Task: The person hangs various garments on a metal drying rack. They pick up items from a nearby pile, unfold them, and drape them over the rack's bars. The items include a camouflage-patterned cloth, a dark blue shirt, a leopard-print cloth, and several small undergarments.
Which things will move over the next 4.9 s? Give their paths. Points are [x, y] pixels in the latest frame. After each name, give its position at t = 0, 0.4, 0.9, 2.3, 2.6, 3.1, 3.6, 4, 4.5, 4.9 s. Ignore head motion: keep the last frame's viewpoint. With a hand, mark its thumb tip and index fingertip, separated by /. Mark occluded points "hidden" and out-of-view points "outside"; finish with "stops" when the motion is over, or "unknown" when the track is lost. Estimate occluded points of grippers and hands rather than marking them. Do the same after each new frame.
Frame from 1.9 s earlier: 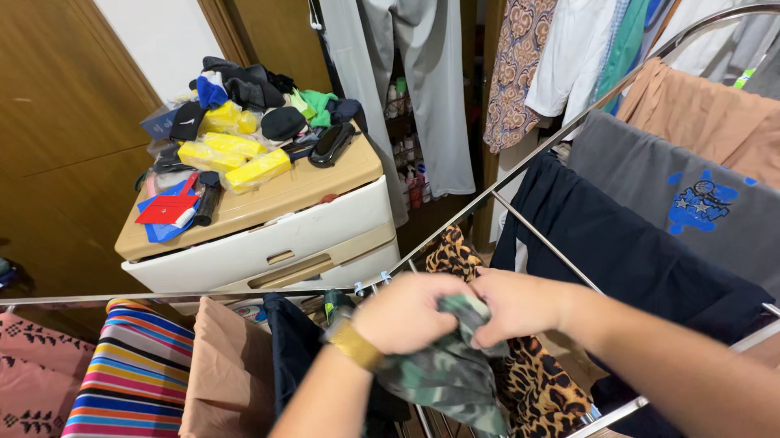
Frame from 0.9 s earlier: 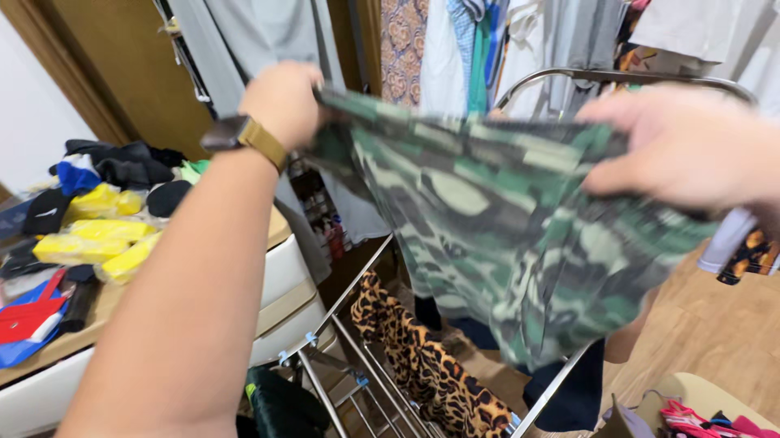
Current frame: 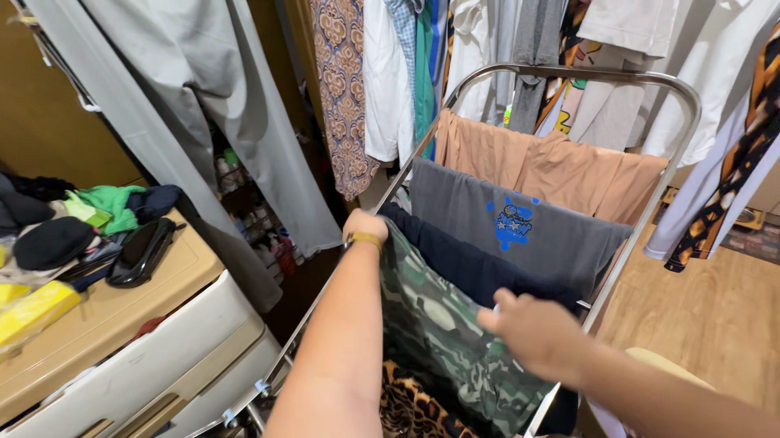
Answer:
green camouflage garment: [451, 335] [447, 331] [450, 346] [484, 356] [484, 356] [484, 356] [484, 356] hidden hidden hidden
dark blue long-sleeved shirt: [475, 270] [475, 270] [475, 270] [502, 288] [540, 232] [521, 289] [530, 101] [555, 137] [569, 147] [561, 166]
left hand: [376, 215]/[369, 218] [393, 241]/[386, 235] [406, 233]/[397, 229] [403, 166]/[425, 185] [350, 125]/[380, 132] [462, 217]/[452, 222] outside outside [521, 35]/outside [483, 53]/[465, 62]
right hand: [511, 335]/[489, 325] [513, 341]/[507, 336] [499, 347]/[502, 348] [583, 202]/[542, 225] [695, 142]/[661, 135] [587, 205]/[569, 195] [696, 88]/[703, 73] [684, 53]/[677, 34] [684, 86]/[674, 80] [650, 146]/[638, 151]

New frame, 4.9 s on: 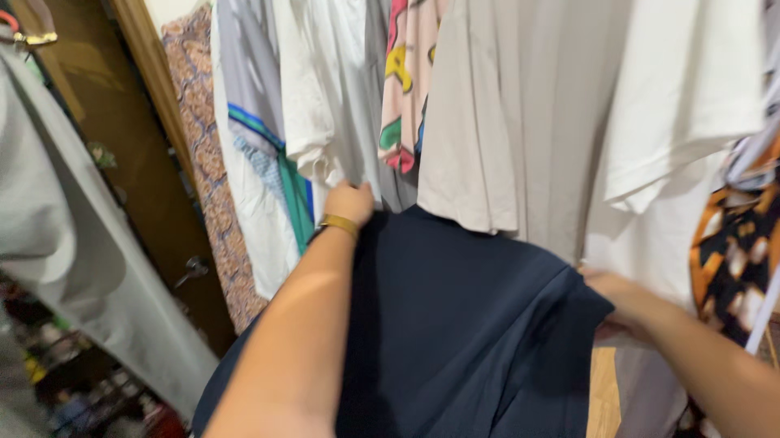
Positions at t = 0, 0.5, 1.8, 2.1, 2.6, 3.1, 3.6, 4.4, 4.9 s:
dark blue long-sleeved shirt: [457, 328] [415, 359] [389, 308] [427, 253] [457, 293] [458, 291] [436, 285] [452, 286] [439, 276]
left hand: [366, 187]/[352, 194] [269, 335]/[256, 328] [288, 190]/[309, 200] [353, 198]/[354, 192] [373, 252]/[368, 253] [336, 194]/[330, 201] [335, 231]/[320, 231] [384, 253]/[371, 251] [366, 265]/[355, 265]
right hand: [563, 301]/[554, 301] outside [500, 121]/[470, 130] [524, 152]/[521, 127] [525, 375]/[529, 374] [540, 282]/[568, 289] [531, 326]/[575, 325] [546, 379]/[551, 381] [495, 333]/[492, 305]

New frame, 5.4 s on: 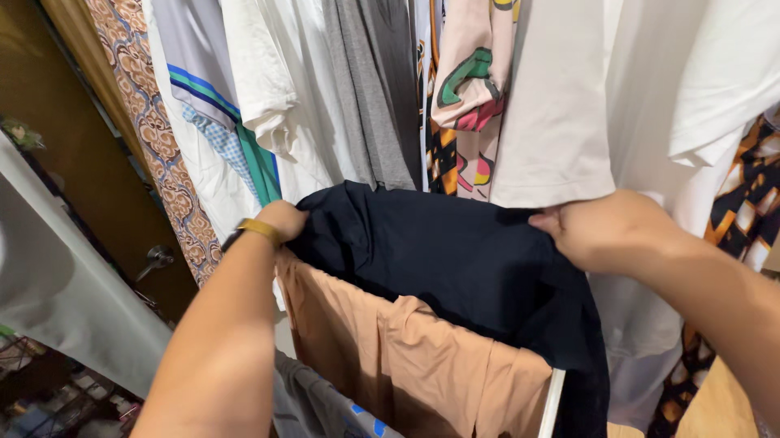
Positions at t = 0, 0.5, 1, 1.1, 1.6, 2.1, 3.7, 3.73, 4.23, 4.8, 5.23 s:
left hand: [301, 213]/[290, 223] [303, 236]/[281, 212] [487, 311]/[479, 281] [590, 410]/[590, 376] outside outside outside outside outside outside [147, 373]/[162, 365]
right hand: [538, 215]/[543, 209] [528, 284]/[522, 217] outside outside outside outside outside outside outside outside/[381, 378] outside

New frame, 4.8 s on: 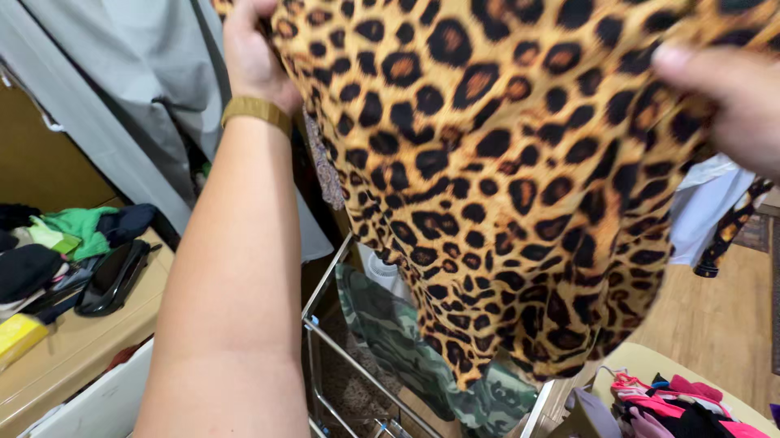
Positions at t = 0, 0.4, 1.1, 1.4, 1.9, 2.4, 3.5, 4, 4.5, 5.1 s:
leopard-print garment: [500, 170] [458, 275] [428, 249] [437, 279] [475, 253] [487, 289] [454, 262] [441, 289] stops
left hand: outside [351, 171]/[352, 173] [331, 106]/[335, 116] [434, 135]/[446, 154] [373, 199]/[372, 213] [419, 291]/[413, 286] [395, 139]/[391, 140] [369, 231]/[360, 225] [369, 237]/[358, 234] [358, 190]/[340, 187]
right hand: [664, 55]/[610, 58] [495, 276]/[512, 277] [496, 290]/[544, 307] [461, 309]/[469, 335] [593, 221]/[559, 217] [560, 245]/[533, 239] [549, 287]/[568, 285] [500, 275]/[510, 279] [499, 276]/[511, 280] [500, 291]/[511, 281]

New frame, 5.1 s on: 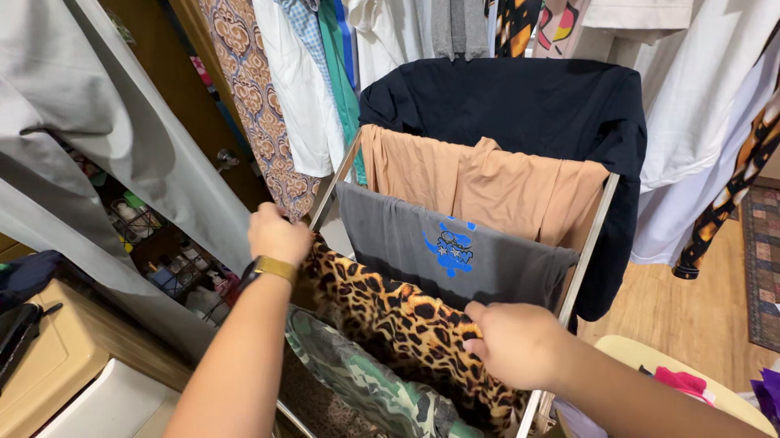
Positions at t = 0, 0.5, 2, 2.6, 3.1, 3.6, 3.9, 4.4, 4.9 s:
leopard-print garment: [408, 328] [429, 324] stops
left hand: [307, 225]/[287, 224] [343, 220]/[346, 238] outside outside outside outside outside outside outside
right hand: [469, 337]/[481, 321] [475, 334]/[471, 292] outside outside outside outside outside outside outside

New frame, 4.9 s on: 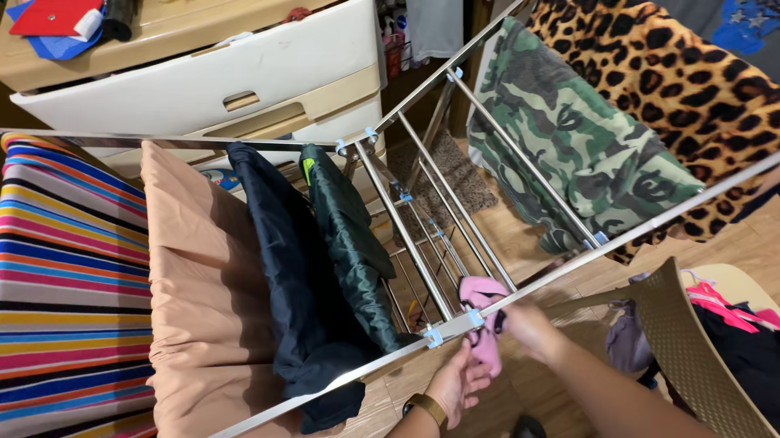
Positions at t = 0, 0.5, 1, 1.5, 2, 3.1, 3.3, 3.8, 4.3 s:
light pink underwear with black trim: [484, 319] [470, 295] [508, 312] stops
black bra: [746, 359] [746, 359] [746, 359] [746, 359] [772, 384] outside outside outside outside
left hand: [466, 346]/[480, 360] [480, 375]/[478, 380] [700, 374]/[696, 377] [719, 426]/[711, 415] [654, 423]/[647, 412] outside outside outside outside
right hand: [498, 298]/[484, 299] [479, 297]/[478, 286] [762, 395]/[751, 391] [748, 420]/[765, 421] [752, 393]/[761, 395] outside outside outside outside

